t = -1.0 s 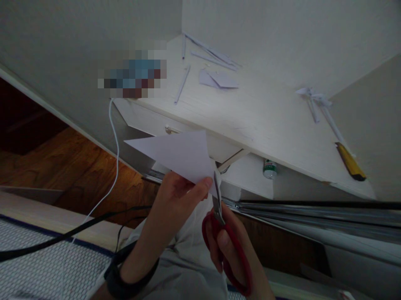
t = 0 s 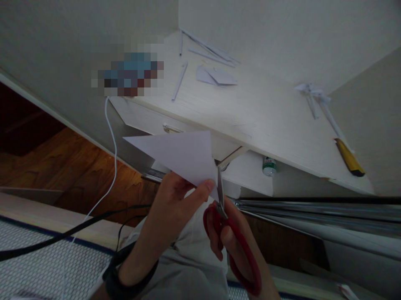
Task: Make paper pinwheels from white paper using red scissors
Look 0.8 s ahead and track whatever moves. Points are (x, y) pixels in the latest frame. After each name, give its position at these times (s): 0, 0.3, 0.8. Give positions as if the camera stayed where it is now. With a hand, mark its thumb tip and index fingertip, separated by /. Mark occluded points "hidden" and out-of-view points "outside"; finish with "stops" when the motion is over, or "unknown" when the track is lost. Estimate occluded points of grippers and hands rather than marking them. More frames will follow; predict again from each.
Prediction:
right hand: (223, 227)/(216, 224) (217, 228)/(216, 224) (217, 221)/(216, 223)

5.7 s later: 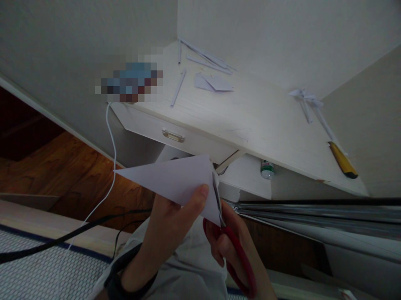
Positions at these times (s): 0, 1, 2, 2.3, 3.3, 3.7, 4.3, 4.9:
red-handled scissors: (223, 228) (242, 176) (243, 132) (260, 118) (269, 128) stops
white paper sheet: (180, 182) (208, 131) (214, 98) (213, 112) (207, 239) (213, 216) (228, 185) (236, 187)
left hand: (203, 183)/(200, 184) (225, 132)/(220, 133) (229, 95)/(219, 102) unknown
right hand: (218, 241)/(214, 230) (237, 166)/(232, 180) (239, 119)/(227, 143) (250, 114)/(255, 125) unknown

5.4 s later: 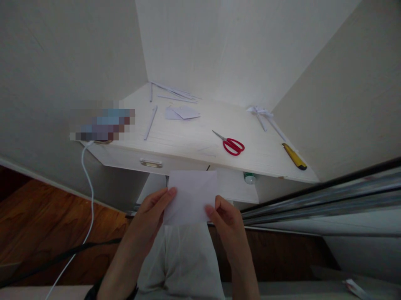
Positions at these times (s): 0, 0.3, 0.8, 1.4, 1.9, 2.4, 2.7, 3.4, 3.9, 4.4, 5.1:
white paper sheet: (191, 197) (190, 200) (188, 206) (188, 213) (187, 215) (190, 209) (193, 212) (196, 214) (188, 208) (183, 203) (205, 199)
left hand: (180, 190)/(177, 193) (182, 192)/(178, 199) (180, 200)/(176, 202) (173, 195)/(176, 204) (173, 198)/(177, 199) (185, 212)/(188, 196) (193, 212)/(190, 196) (194, 209)/(194, 213) (183, 194)/(188, 202) (190, 204)/(188, 190) (192, 216)/(192, 206)
right hand: (206, 205)/(217, 220) (202, 214)/(212, 224) (205, 217)/(209, 228) (205, 228)/(208, 240) (204, 230)/(210, 244) (200, 216)/(200, 209) (202, 213)/(203, 200) (197, 207)/(199, 209) (200, 214)/(187, 193) (181, 231)/(190, 189) (210, 197)/(212, 205)

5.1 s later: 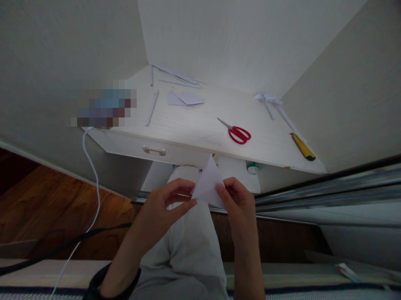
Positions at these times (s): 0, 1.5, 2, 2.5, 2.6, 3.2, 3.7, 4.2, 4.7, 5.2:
white paper sheet: (210, 186) (214, 192) (216, 195) (218, 196) (219, 196) (216, 193) (215, 205) (214, 213) (202, 190) (198, 184)
left hand: (197, 202)/(197, 193) (195, 201)/(192, 206) (195, 204)/(193, 205) (195, 206)/(191, 212) (196, 207)/(191, 214) (194, 206)/(188, 217) (192, 208)/(186, 219) (187, 210)/(184, 220) (183, 203)/(178, 214) (194, 209)/(188, 216)
right hand: (216, 184)/(217, 192) (208, 196)/(206, 194) (203, 200)/(204, 199) (202, 205)/(205, 201) (202, 205)/(206, 202) (202, 197)/(208, 192) (225, 180)/(227, 184) (238, 179)/(233, 187) (193, 206)/(196, 197) (221, 185)/(223, 187)

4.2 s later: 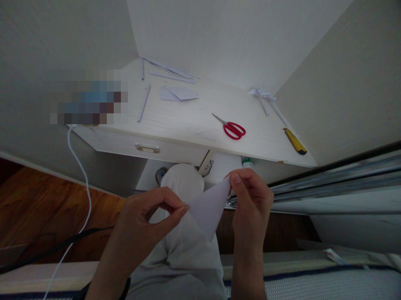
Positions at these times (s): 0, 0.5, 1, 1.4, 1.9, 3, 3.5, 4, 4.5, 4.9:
white paper sheet: (210, 208) (197, 186) (194, 180) (197, 178) (196, 180) (203, 195) (196, 187) (198, 191) (204, 194) (203, 194)
left hand: (182, 206)/(180, 217) (178, 200)/(173, 211) (190, 205)/(183, 213) (194, 201)/(188, 211) (190, 198)/(184, 210) (177, 187)/(185, 189) (179, 182)/(176, 179) (181, 185)/(173, 182) (184, 191)/(181, 188) (182, 190)/(182, 195)
right hand: (233, 173)/(229, 182) (189, 203)/(192, 194) (216, 180)/(219, 182) (213, 178)/(211, 188) (227, 168)/(222, 181) (208, 184)/(205, 195) (201, 188)/(194, 192) (198, 191)/(218, 166) (192, 194)/(193, 190) (190, 193)/(193, 189)

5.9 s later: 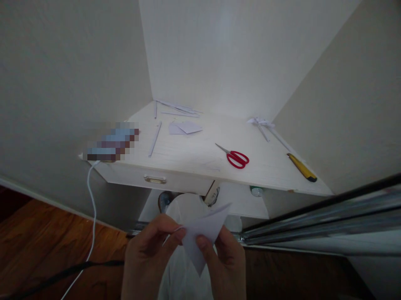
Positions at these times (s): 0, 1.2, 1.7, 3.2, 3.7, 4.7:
white paper sheet: (203, 233) (200, 241) (198, 243) (195, 235) (190, 222) (194, 231)
left hand: (183, 229)/(179, 240) (182, 232)/(180, 241) (181, 231)/(179, 241) (175, 226)/(172, 237) (168, 220)/(164, 231) (176, 223)/(168, 235)
right hand: (197, 235)/(195, 228) (210, 228)/(213, 230) (219, 220)/(219, 220) (194, 228)/(185, 246) (188, 230)/(180, 254) (196, 241)/(197, 245)

